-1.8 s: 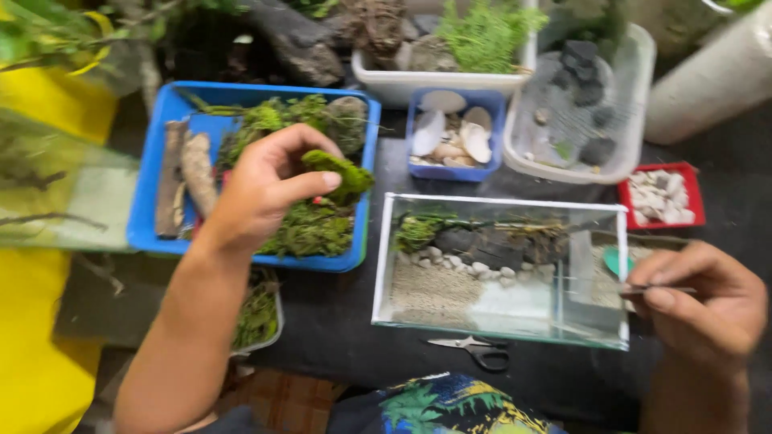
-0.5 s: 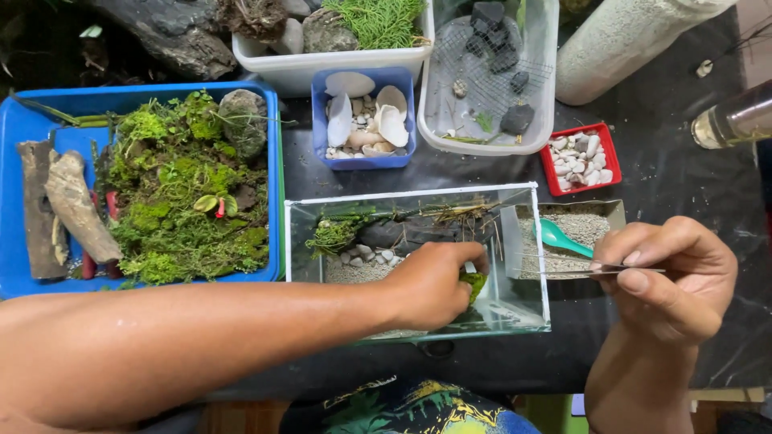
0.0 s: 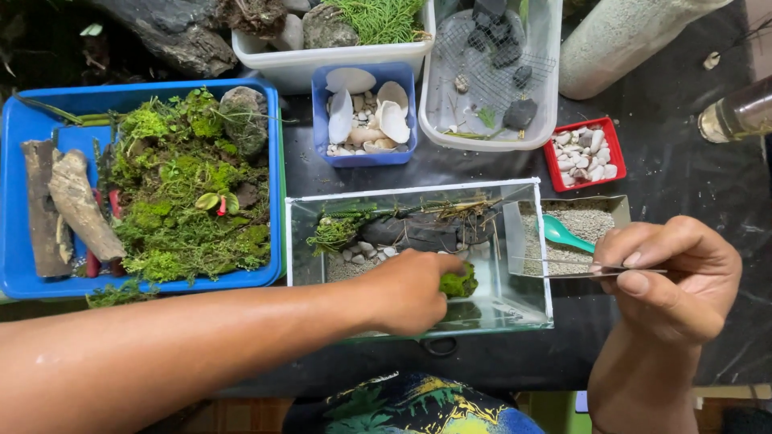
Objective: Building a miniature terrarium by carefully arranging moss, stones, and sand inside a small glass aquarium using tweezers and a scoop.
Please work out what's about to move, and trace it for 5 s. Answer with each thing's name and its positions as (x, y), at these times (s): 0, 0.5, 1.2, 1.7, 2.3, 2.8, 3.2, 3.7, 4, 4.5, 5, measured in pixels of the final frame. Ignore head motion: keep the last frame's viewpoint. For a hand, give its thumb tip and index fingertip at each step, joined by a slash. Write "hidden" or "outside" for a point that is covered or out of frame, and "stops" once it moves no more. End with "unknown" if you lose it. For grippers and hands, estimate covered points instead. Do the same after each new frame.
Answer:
metal tweezers: (600, 270) (601, 271) (593, 269) (594, 272) (525, 275) hidden hidden hidden hidden hidden hidden
left hand: (426, 293)/(466, 267) (406, 295)/(431, 293) (423, 293)/(460, 277) (422, 292)/(462, 274) (348, 330)/(371, 329) (338, 348)/(365, 329) (374, 310)/(385, 307) (389, 296)/(433, 258) (399, 298)/(430, 272) (389, 301)/(435, 264) (409, 300)/(420, 277)
right hand: (632, 279)/(641, 264) (631, 280)/(640, 266) (626, 278)/(635, 264) (623, 279)/(634, 265) (540, 284)/(553, 281) (509, 272)/(508, 282) (516, 262)/(499, 269) (518, 262)/(496, 270) (529, 271)/(512, 276) (519, 270)/(506, 278) (514, 270)/(507, 279)

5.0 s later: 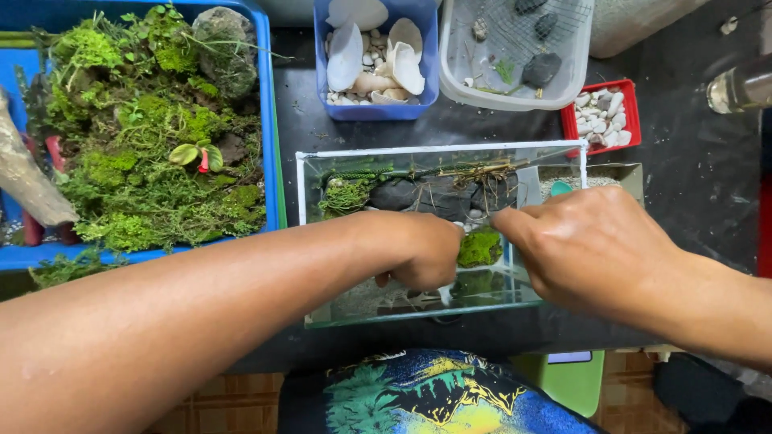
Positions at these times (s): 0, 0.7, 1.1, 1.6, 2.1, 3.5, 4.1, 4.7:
left hand: (435, 270)/(438, 245) (427, 268)/(463, 238) (424, 271)/(429, 274) (429, 261)/(469, 228) (433, 268)/(437, 262) (459, 263)/(461, 270) (460, 267)/(466, 262) (439, 268)/(438, 276)
right hand: (551, 238)/(544, 247) (540, 232)/(537, 243) (559, 234)/(541, 244) (547, 248)/(541, 257) (559, 250)/(552, 264) (607, 254)/(587, 232) (601, 255)/(582, 235) (604, 257)/(585, 243)

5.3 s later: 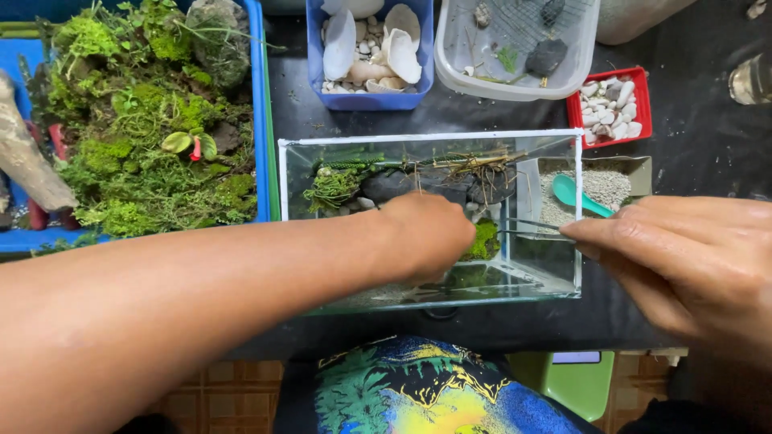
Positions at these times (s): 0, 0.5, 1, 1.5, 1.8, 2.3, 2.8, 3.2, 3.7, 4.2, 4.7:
left hand: (425, 248)/(430, 253) (447, 253)/(435, 256) (465, 230)/(453, 243) (426, 242)/(425, 261) (435, 240)/(434, 255) (423, 248)/(423, 259) (429, 245)/(433, 259) (424, 244)/(438, 253) (418, 247)/(431, 253) stops
right hand: (589, 246)/(568, 226) (589, 248)/(570, 232) (591, 252)/(571, 234) (584, 254)/(570, 233) (582, 253)/(572, 237) (585, 253)/(574, 232) (585, 252)/(578, 237) stops

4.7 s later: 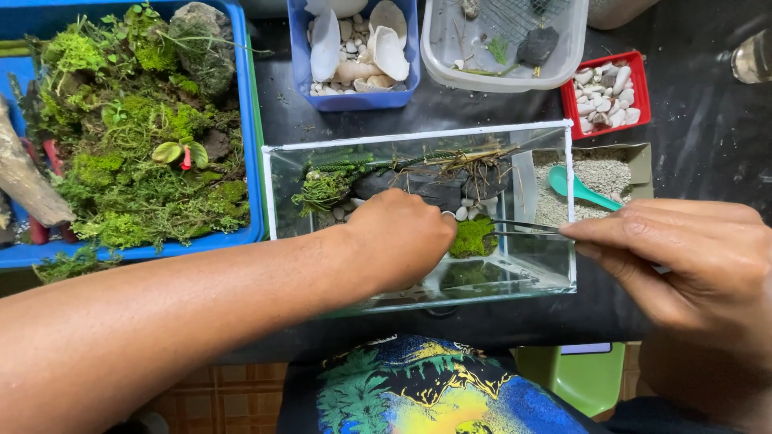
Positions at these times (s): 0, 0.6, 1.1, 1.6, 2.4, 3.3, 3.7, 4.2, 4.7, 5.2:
metal tweezers: (550, 230) (557, 226) (547, 221) (537, 217) (561, 212) (562, 208) (570, 215) (636, 236) (628, 243) (614, 245)
leafy sprig with red flower: (181, 154) (181, 154) (181, 154) (181, 154) (181, 154) (168, 149) (212, 198) (504, 243) (497, 236) (492, 231)
left hand: (414, 241)/(423, 244) (369, 301)/(345, 313) (341, 283)/(358, 261) (334, 284)/(352, 265) (142, 241)/(157, 225) (160, 146)/(162, 140) (193, 178)/(194, 169) (491, 246)/(498, 247) (478, 237)/(501, 242) (435, 258)/(454, 259)
right hand: (574, 246)/(564, 227) (586, 244)/(573, 220) (503, 224)/(487, 234) (562, 245)/(541, 217) (616, 220)/(612, 197) (619, 217)/(616, 193) (625, 222)/(621, 197) (696, 244)/(712, 231) (698, 252)/(714, 235) (683, 256)/(697, 238)

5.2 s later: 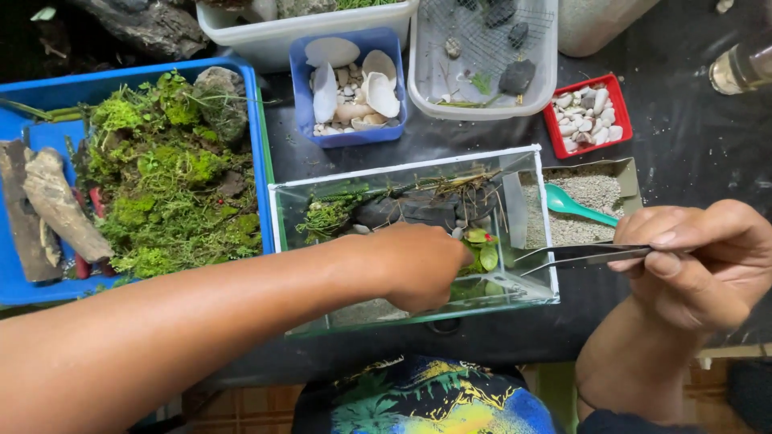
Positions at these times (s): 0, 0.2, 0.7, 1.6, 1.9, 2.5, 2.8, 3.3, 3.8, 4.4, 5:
metal tweezers: (594, 254) (595, 255) (593, 258) (593, 261) (588, 258) (586, 258) (586, 252) (587, 250) (584, 240) (565, 224) (525, 237)
left hand: (430, 275)/(451, 276) (439, 279)/(459, 272) (441, 274)/(474, 270) (427, 275)/(455, 273) (419, 264)/(479, 248) (430, 268)/(493, 240) (423, 263)/(498, 249) (424, 264)/(497, 252) (395, 306)/(411, 302) (145, 201)/(152, 194) (207, 202)/(202, 176)
right hand: (656, 261)/(667, 243) (657, 259)/(668, 243) (655, 262)/(667, 246) (656, 264)/(665, 249) (647, 261)/(656, 245) (645, 259)/(652, 246) (646, 253)/(656, 240) (643, 247)/(654, 236) (641, 245)/(652, 231) (619, 237)/(606, 224) (558, 249)/(574, 230)

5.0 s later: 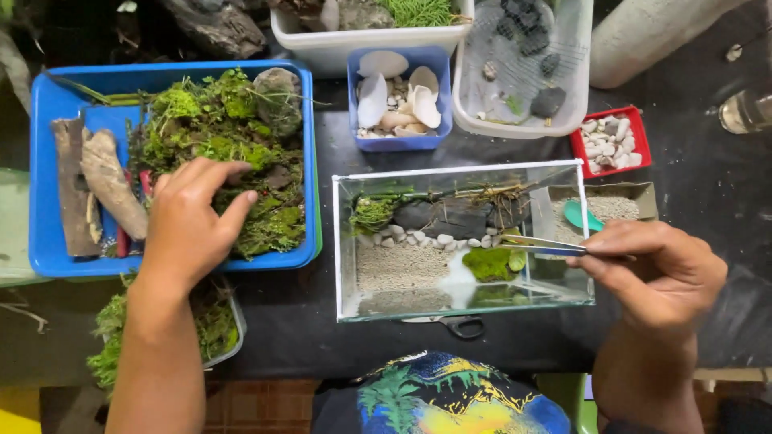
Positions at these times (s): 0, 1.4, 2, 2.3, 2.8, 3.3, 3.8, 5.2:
metal tweezers: (555, 246) (505, 255) (506, 254) (508, 254) (509, 251) (514, 249) (517, 248) hidden
small moss clump with soil: (259, 129) hidden hidden (245, 142) (237, 126) (235, 145) (247, 152) (443, 242)
left hand: (254, 193)/(250, 168) (247, 140)/(254, 125) (253, 152)/(259, 130) (250, 154)/(251, 144) (226, 134)/(234, 112) (220, 154)/(233, 123) (250, 180)/(251, 139) (453, 272)/(483, 245)
right hand: (586, 259)/(602, 242) (527, 265)/(532, 266) (526, 268)/(537, 264) (526, 267)/(540, 261) (537, 267)/(552, 255) (546, 264)/(560, 247) (545, 265)/(558, 249) (484, 250)/(459, 235)

